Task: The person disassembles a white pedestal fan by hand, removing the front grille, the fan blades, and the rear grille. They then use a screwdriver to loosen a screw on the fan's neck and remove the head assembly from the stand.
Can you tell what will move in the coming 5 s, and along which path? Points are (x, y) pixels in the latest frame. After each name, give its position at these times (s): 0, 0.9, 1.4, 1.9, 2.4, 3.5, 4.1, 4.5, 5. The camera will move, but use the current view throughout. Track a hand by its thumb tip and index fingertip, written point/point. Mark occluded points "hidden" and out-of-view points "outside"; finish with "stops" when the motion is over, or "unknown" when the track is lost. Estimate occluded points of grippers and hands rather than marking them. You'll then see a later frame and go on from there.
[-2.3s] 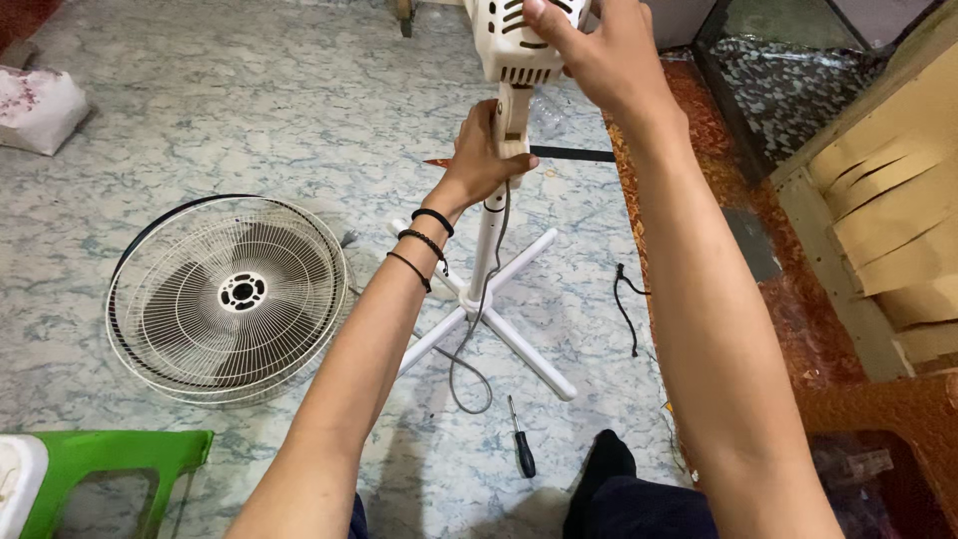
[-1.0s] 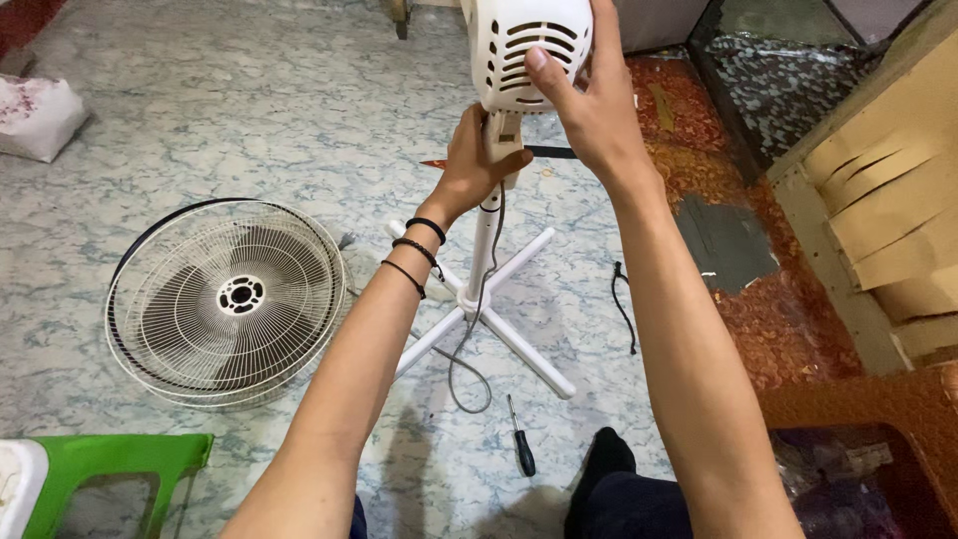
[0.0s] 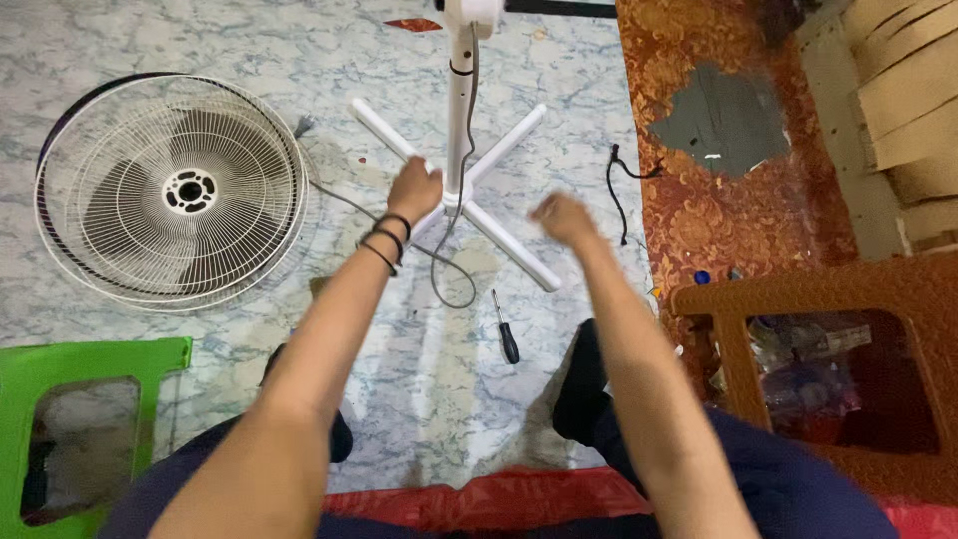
white pedestal fan: (470, 21) (470, 21) (470, 21) outside outside outside outside stops
black-handled screwdriver: (504, 331) (513, 277) (480, 121) (425, 111) (428, 102) (435, 107) (467, 94) (475, 95) (506, 72)
left hand: (440, 169)/(422, 160) (482, 203)/(466, 194) (422, 85)/(428, 41) (488, 100)/(486, 99) (427, 58)/(419, 25) outside outside outside (485, 1)/outside
right hand: (525, 214)/(542, 213) (516, 289)/(525, 295) (524, 118)/(512, 142) (502, 108)/(495, 136) (503, 108)/(494, 135) (499, 117)/(490, 144) (505, 114)/(499, 141) (507, 110)/(505, 140) (536, 101)/(529, 112)

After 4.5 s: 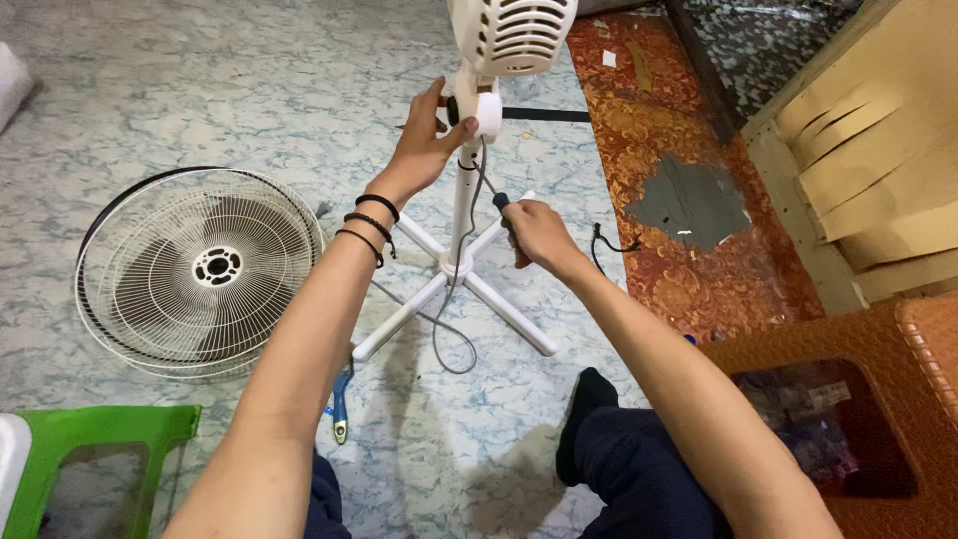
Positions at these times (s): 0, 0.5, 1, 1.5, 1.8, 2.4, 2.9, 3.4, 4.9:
black-handled screwdriver: (501, 202) (521, 188) stops
right hand: (509, 205)/(506, 229) (532, 198)/(526, 206) (535, 196)/(530, 203) (537, 190)/(522, 209) (530, 192)/(527, 206) (527, 206)/(541, 193) (523, 183)/(519, 199) (525, 186)/(521, 207) (526, 195)/(526, 195)

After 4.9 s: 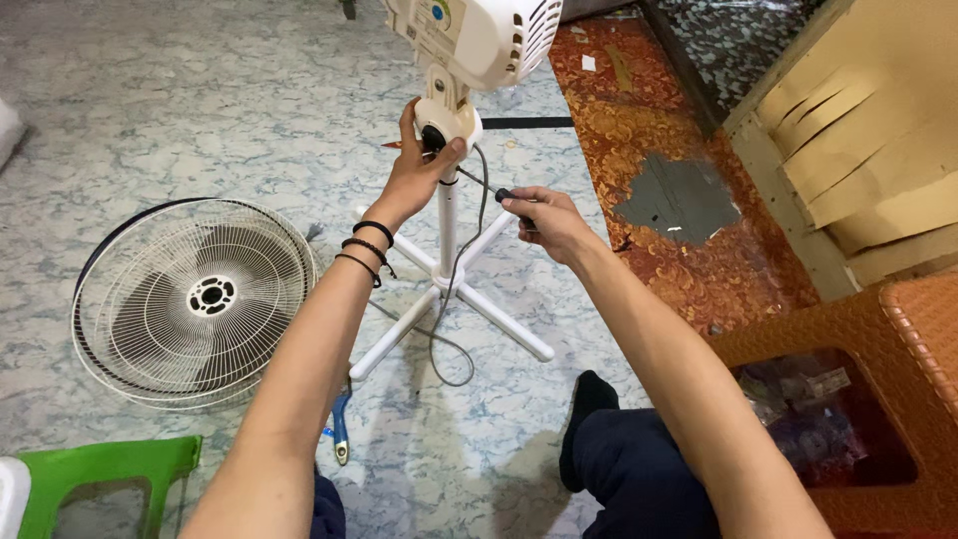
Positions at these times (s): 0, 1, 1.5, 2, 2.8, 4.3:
right hand: (506, 201)/(507, 201) (521, 195)/(516, 198) (518, 194)/(514, 202) (519, 194)/(512, 204) (526, 185)/(522, 199) (500, 196)/(501, 211)

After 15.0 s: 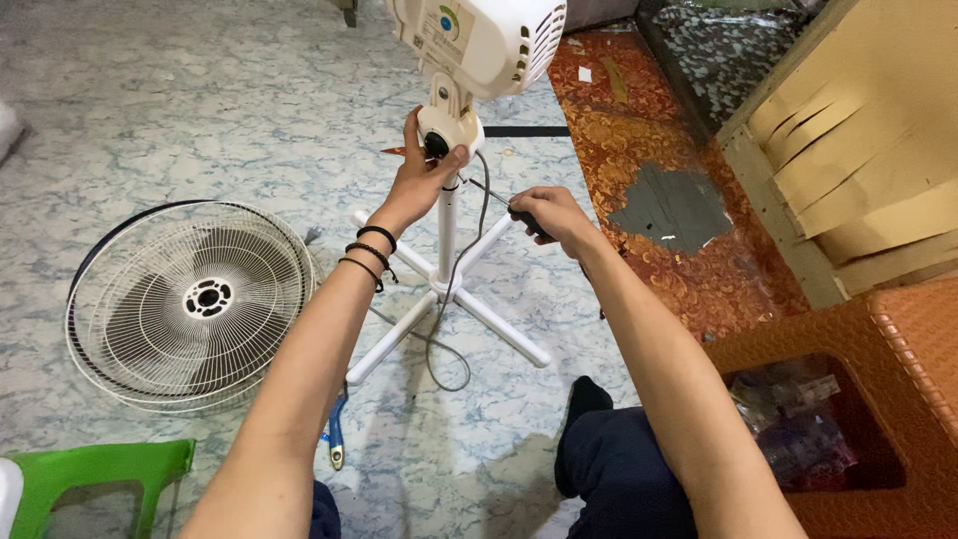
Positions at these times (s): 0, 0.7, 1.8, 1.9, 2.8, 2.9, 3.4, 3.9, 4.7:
white pedestal fan: (452, 135) (454, 134) (455, 133) (454, 133) (454, 143) (454, 140) (419, 139) stops
black-handled screwdriver: (515, 210) (510, 212) (510, 207) (509, 207) (526, 221) (531, 220) (629, 234) (606, 329) (565, 289)
small metal screw: hidden hidden hidden hidden hidden hidden hidden (539, 314) (542, 292)
left hand: (465, 151)/(417, 106) (466, 149)/(418, 104) (465, 149)/(417, 105) (466, 149)/(418, 104) (466, 151)/(419, 107) (464, 156)/(416, 111) (461, 236)/(457, 234) (547, 310)/(537, 320) (543, 296)/(542, 291)
right hand: (517, 201)/(511, 208) (513, 204)/(507, 211) (514, 200)/(507, 206) (514, 201)/(506, 207) (530, 209)/(523, 217) (534, 212)/(528, 223) (619, 225)/(625, 244) (597, 324)/(604, 332) (552, 292)/(549, 300)

